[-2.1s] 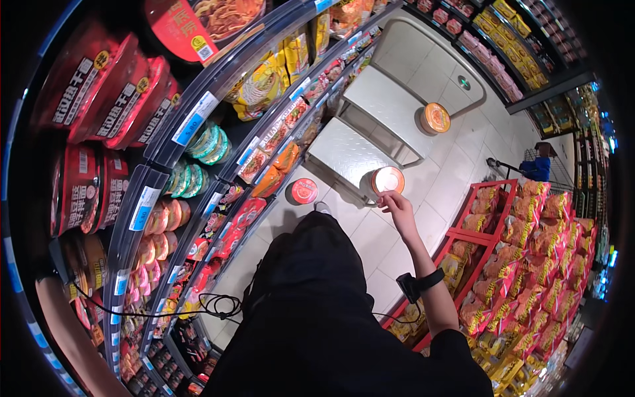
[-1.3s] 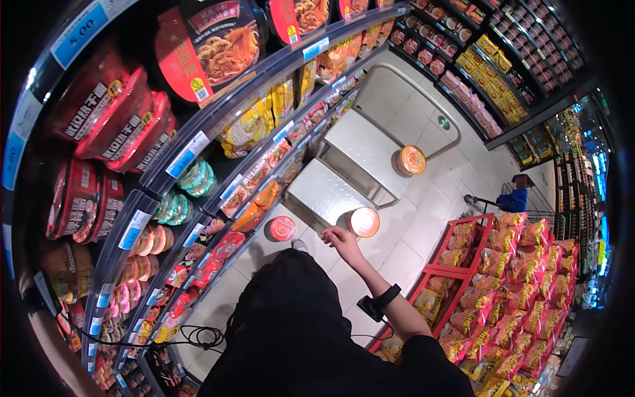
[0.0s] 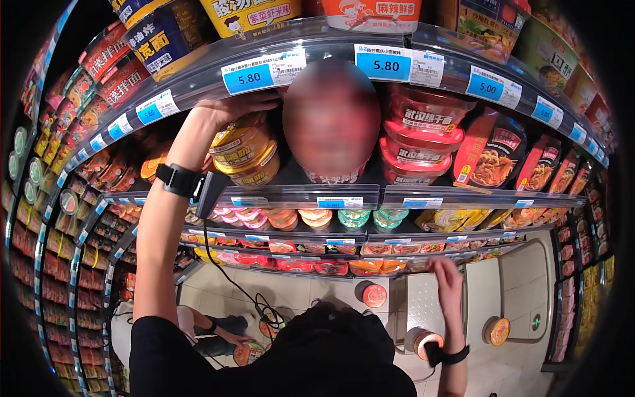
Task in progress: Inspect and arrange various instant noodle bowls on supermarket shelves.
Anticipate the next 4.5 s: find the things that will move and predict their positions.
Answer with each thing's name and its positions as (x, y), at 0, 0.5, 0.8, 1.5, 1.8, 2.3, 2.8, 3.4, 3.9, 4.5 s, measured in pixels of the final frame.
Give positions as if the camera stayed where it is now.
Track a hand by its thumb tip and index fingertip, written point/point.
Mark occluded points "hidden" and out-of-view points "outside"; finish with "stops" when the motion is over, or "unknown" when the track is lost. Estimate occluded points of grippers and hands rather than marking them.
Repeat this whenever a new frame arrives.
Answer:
red and black noodle bowl: (329, 115) (334, 105) (340, 105) (334, 106) (334, 107) (333, 106) (332, 105) (323, 107) stops
left hand: (256, 83)/(273, 77) (278, 84)/(289, 79) (282, 77)/(296, 72) (278, 94)/(297, 89) (283, 102)/(293, 92) (296, 105)/(286, 95) (290, 105)/(285, 91) (287, 141)/(294, 130) (290, 176)/(292, 165) (440, 296)/(443, 294)
right hand: (437, 265)/(430, 266) (362, 138)/(380, 94) (356, 125)/(383, 83) (353, 129)/(388, 87) (356, 126)/(390, 86) (363, 112)/(388, 81) (366, 114)/(392, 87) (363, 159)/(377, 142) (374, 196)/(393, 171) (481, 369)/(481, 369)

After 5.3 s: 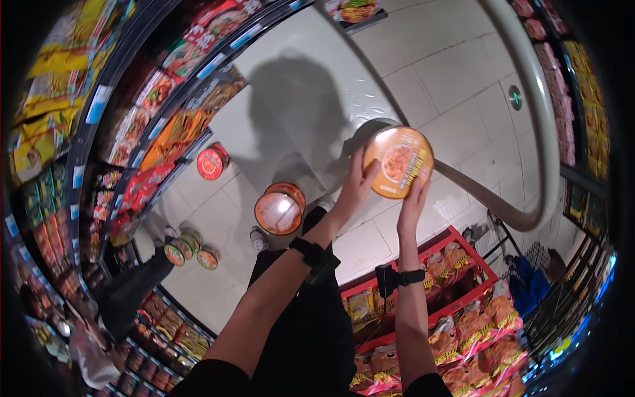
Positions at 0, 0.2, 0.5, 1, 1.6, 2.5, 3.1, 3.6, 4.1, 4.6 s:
yellow-lidded noodle bowl: (397, 162) (394, 184) (347, 220) (199, 313) (95, 355) (52, 346) (54, 331) (58, 326) (59, 324) (58, 332)
left hand: (374, 162)/(364, 144) (373, 195)/(358, 171) (333, 251)/(314, 212) (187, 308)/(176, 286) (108, 351)/(87, 354) (67, 343)/(54, 330) (71, 333)/(59, 319) (73, 330)/(62, 315) (69, 327)/(62, 315) (67, 332)/(60, 319)
right hand: (416, 178)/(421, 167) (425, 196)/(427, 184) (396, 214)/(387, 200) (238, 291)/(240, 264) (77, 320)/(90, 309) unknown

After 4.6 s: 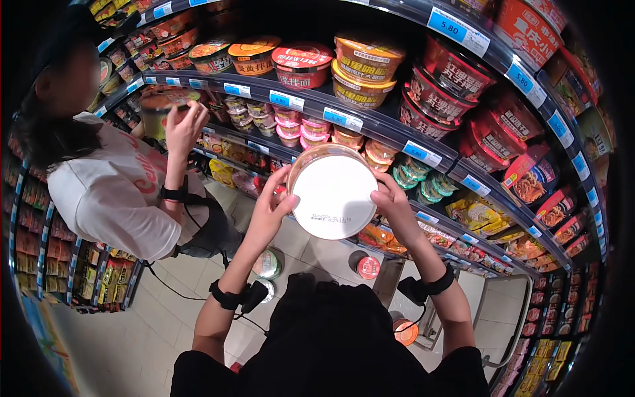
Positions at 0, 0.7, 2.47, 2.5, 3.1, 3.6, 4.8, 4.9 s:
yellow-lidded noodle bowl: (332, 191) (343, 189) (360, 184) (360, 186) (335, 116) (311, 35) (383, 48) (381, 47)
left hand: (297, 198)/(288, 167) (299, 187)/(297, 166) (318, 211)/(294, 170) (316, 208)/(299, 174) (286, 102)/(300, 102) (280, 7)/(292, 14) (341, 14)/(349, 19) (333, 12)/(344, 18)
right hand: (369, 193)/(368, 174) (382, 183)/(374, 175) (392, 192)/(378, 177) (392, 195)/(378, 178) (410, 223)/(399, 207) (420, 193)/(407, 185) (388, 45)/(420, 38) (395, 45)/(425, 40)

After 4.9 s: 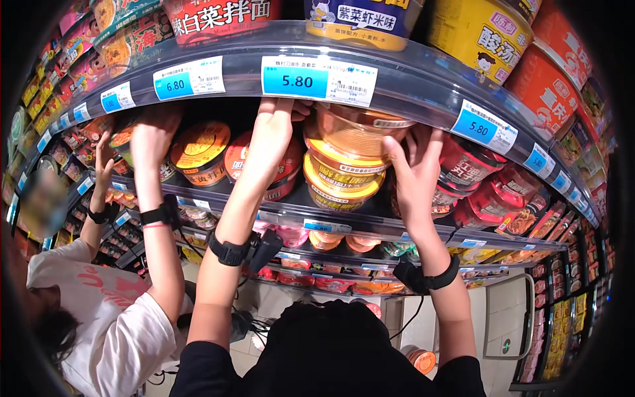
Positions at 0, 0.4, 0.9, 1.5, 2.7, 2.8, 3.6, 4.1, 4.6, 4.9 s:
left hand: (292, 91)/(306, 93) (290, 96)/(302, 93) (294, 82)/(313, 93) (286, 90)/(296, 86) (312, 97)/(310, 80) (312, 97)/(310, 80) (408, 291)/(416, 285) (439, 349)/(443, 346) (410, 351)/(404, 349) (411, 351)/(408, 352)
right hand: (388, 139)/(420, 116) (389, 141)/(419, 115) (368, 140)/(409, 110) (383, 142)/(416, 113) (405, 129)/(417, 108) (406, 129)/(417, 109) unknown

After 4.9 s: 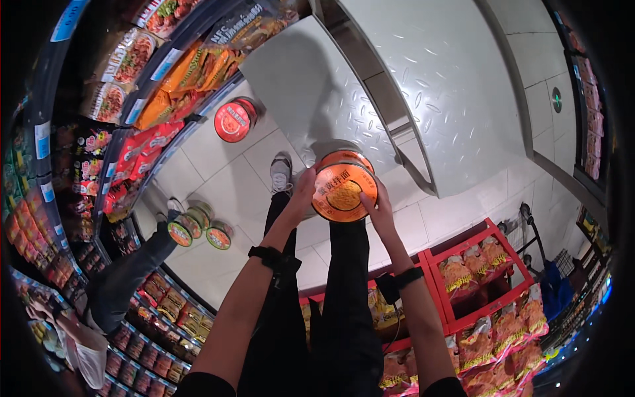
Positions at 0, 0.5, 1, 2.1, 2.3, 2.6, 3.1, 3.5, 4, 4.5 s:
orange and black noodle bowl: (344, 192) (342, 225) (82, 385) (78, 369) (74, 368) (76, 371) (81, 373) (81, 369) stops
left hand: (311, 171)/(321, 165) (297, 210)/(309, 195) (71, 352)/(74, 312) (77, 373)/(77, 358) (75, 373)/(73, 356) (76, 376)/(72, 354) (83, 379)/(83, 364) (83, 377)/(82, 359) stops
right hand: (363, 196)/(374, 176) (377, 219)/(377, 189) unknown

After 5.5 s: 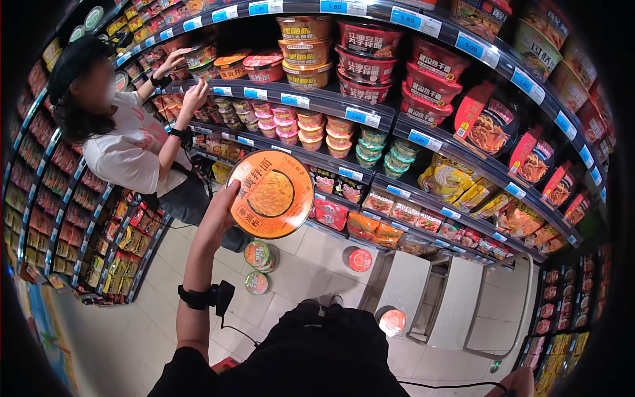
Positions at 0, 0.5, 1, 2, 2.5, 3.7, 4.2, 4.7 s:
orange and black noodle bowl: (270, 194) (273, 189) (288, 186) (324, 193) (317, 213) (323, 203) (342, 204) (399, 191)
left hand: (235, 180)/(246, 183) (238, 176)/(249, 179) (252, 173)/(264, 172) (272, 209)/(278, 189) (285, 221)/(274, 191) (339, 166)/(332, 132) (359, 174)/(350, 143) (344, 178)/(355, 160)

